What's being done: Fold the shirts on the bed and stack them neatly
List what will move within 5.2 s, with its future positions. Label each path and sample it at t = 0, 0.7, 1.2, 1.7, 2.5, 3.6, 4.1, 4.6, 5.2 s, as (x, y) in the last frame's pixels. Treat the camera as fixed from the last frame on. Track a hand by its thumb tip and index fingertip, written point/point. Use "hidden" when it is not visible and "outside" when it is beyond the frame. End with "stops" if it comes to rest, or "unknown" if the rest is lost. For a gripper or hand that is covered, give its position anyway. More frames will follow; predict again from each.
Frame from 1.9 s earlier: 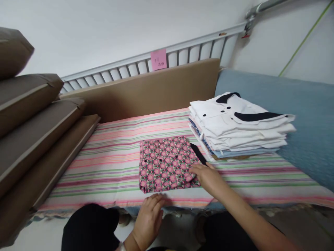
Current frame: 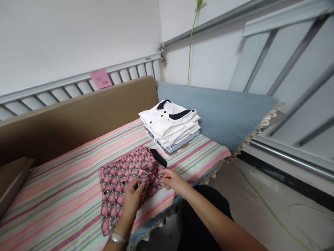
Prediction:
pink floral shirt with black collar: (131, 183) (132, 185) (136, 182) (137, 175) (140, 178) (138, 184) (129, 185) stops
left hand: (145, 181)/(142, 188) (150, 186)/(149, 176) (138, 174)/(139, 169) (138, 148)/(139, 148) (140, 146)/(139, 144) (130, 192)/(125, 178) (134, 209)/(134, 202) (139, 204)/(140, 202) (135, 206)/(134, 202)
right hand: (163, 179)/(158, 173) (160, 175)/(157, 178) (152, 163)/(152, 158) (150, 163)/(142, 161) (148, 156)/(144, 150) (138, 161)/(139, 154) (105, 173)/(108, 167) (99, 178)/(107, 174) (102, 174)/(102, 172)

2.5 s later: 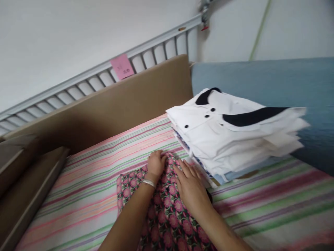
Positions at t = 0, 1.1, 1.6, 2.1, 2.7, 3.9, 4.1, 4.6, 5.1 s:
pink floral shirt with black collar: (164, 208) (160, 212) (148, 212) (152, 212) (149, 211) (150, 215) stops
left hand: (165, 156)/(163, 152) (148, 229)/(142, 204) outside/(154, 249) (161, 248)/(162, 244) outside/(154, 245) (135, 225)/(130, 203) (132, 225)/(129, 204) (109, 240)/(111, 223) (120, 226)/(130, 213)
right hand: (177, 178)/(171, 166) (161, 175)/(162, 164) (120, 185)/(124, 176) (113, 190)/(123, 186) (118, 184)/(118, 179) (165, 167)/(167, 156) (165, 165)/(166, 155) (212, 212)/(207, 190) (214, 222)/(192, 206)

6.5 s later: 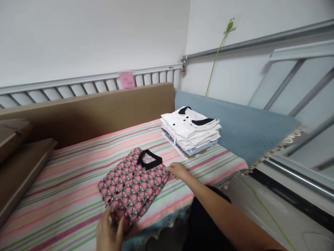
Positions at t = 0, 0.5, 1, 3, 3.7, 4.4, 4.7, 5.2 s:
left hand: (124, 216)/(114, 205) (155, 191)/(152, 181) (151, 163)/(151, 166) (123, 218)/(118, 222) (116, 184)/(112, 177) (101, 182)/(103, 178) (122, 186)/(114, 178) (120, 187)/(114, 179)
right hand: (166, 168)/(168, 171) (162, 165)/(165, 168) (169, 167)/(168, 168) (168, 173)/(164, 169) (142, 149)/(140, 148) (139, 149)/(138, 149) (124, 170)/(123, 162) (133, 155)/(133, 150)

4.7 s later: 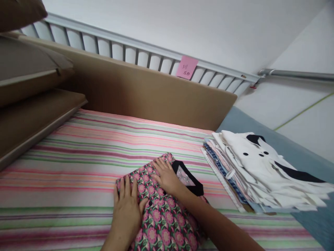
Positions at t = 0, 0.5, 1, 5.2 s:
pink floral shirt with black collar: (161, 206) (162, 203) (166, 204) (302, 155)
left hand: (146, 196)/(138, 179) (143, 197)/(137, 179) (136, 187)/(130, 175) unknown
right hand: (152, 175)/(152, 162) (169, 161)/(168, 153) (187, 175)/(187, 178) (322, 159)/(333, 165)

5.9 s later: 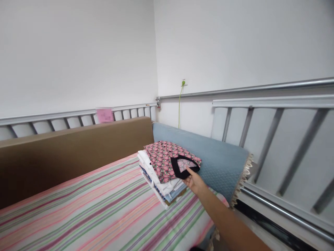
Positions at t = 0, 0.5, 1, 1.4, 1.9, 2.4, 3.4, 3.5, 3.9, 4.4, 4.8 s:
right hand: (184, 166)/(184, 168) (191, 160)/(191, 159) (188, 152)/(190, 148) (194, 164)/(193, 160) (161, 152)/(160, 147) (161, 155)/(161, 151) (161, 158)/(161, 152) (160, 157)/(160, 150) (169, 211)/(162, 202) outside outside/(123, 239)

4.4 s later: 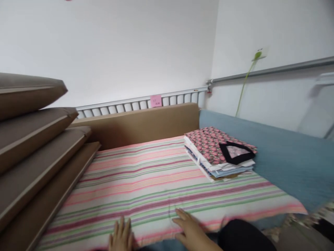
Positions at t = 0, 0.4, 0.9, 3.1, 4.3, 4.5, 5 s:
pink floral shirt with black collar: (218, 144) (218, 144) (218, 144) (218, 144) (214, 143) (211, 141) (183, 198)
left hand: (128, 235)/(131, 221) (134, 210)/(115, 190) (135, 206)/(113, 180) (136, 233)/(135, 218) unknown
right hand: (178, 238)/(171, 217) (181, 201)/(187, 172) (199, 192)/(198, 163) unknown

